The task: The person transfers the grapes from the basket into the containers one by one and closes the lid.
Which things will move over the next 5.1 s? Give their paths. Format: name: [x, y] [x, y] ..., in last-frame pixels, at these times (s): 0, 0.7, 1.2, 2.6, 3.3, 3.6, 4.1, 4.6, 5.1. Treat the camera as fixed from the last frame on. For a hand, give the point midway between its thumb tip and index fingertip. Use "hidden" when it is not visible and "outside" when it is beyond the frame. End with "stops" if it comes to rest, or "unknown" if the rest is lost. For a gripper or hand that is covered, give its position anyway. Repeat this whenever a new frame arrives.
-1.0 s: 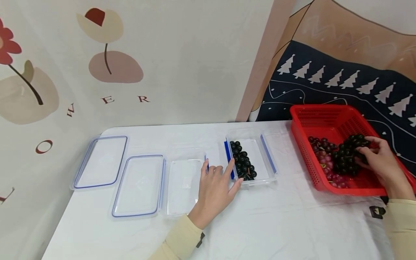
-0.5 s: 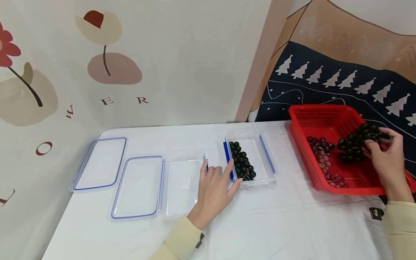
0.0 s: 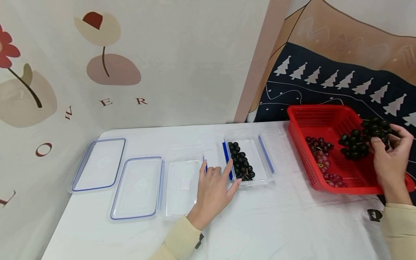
large black grape bunch: [365, 139] [357, 136] [349, 136] [304, 139] [275, 147] [272, 149] [263, 155] [258, 157] [254, 156]
right hand: [379, 132] [373, 129] [365, 128] [313, 128] [282, 135] [275, 137] [268, 139] [261, 139] [253, 138]

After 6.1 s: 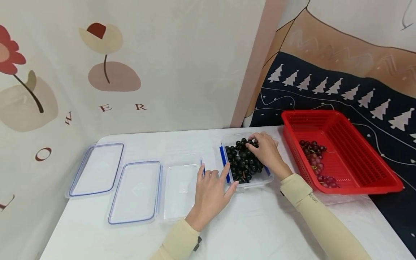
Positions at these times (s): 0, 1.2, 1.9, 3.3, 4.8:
right hand: [242, 143] [249, 165] [248, 164] [243, 153] [240, 145]

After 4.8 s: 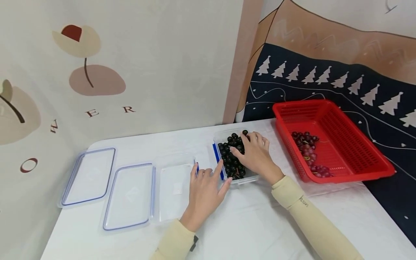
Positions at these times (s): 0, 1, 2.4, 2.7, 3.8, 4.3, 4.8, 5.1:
left hand: [221, 170] [220, 170] [217, 169] [214, 170] [197, 177] [192, 182] [188, 187] [185, 190]
right hand: [231, 141] [231, 143] [239, 144] [247, 144] [275, 137] [284, 136] [294, 134] [298, 135]

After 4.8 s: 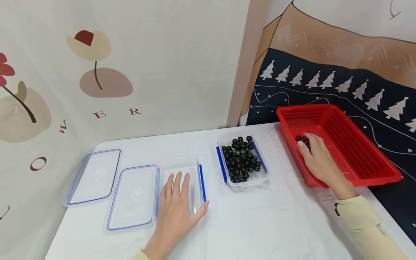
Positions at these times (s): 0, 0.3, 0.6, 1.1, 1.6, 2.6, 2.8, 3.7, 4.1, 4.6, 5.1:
large pink-red grape bunch: hidden hidden hidden [311, 153] [312, 154] [318, 141] [312, 141] [264, 153] [240, 160] [210, 170] [193, 178]
left hand: [191, 188] [188, 190] [185, 192] [177, 197] [172, 197] [164, 200] stops
right hand: [298, 137] [302, 138] [303, 141] [305, 150] [307, 154] [317, 134] [309, 134] [260, 143] [235, 151] [203, 161] [184, 170]

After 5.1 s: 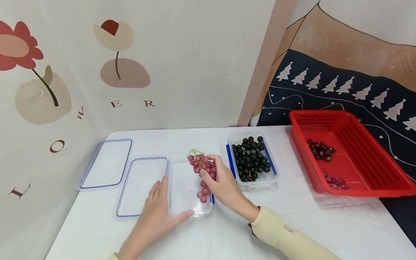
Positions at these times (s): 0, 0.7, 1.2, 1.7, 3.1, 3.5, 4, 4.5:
large pink-red grape bunch: [204, 173] [187, 179] [185, 184] [183, 195] [179, 204] [183, 204] [188, 203] [188, 203]
right hand: [196, 165] [181, 172] [178, 179] [177, 192] [178, 207] [180, 198] [191, 185] [218, 169]

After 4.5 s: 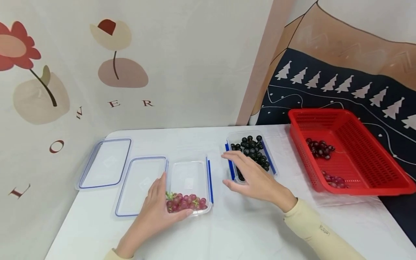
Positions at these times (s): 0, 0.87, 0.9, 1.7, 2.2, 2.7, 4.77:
small pink-red grape bunch: [335, 180] [335, 180] [335, 180] hidden hidden hidden [329, 173]
right hand: [217, 169] [269, 152] [270, 152] [294, 152] [305, 150] [316, 151] [315, 179]

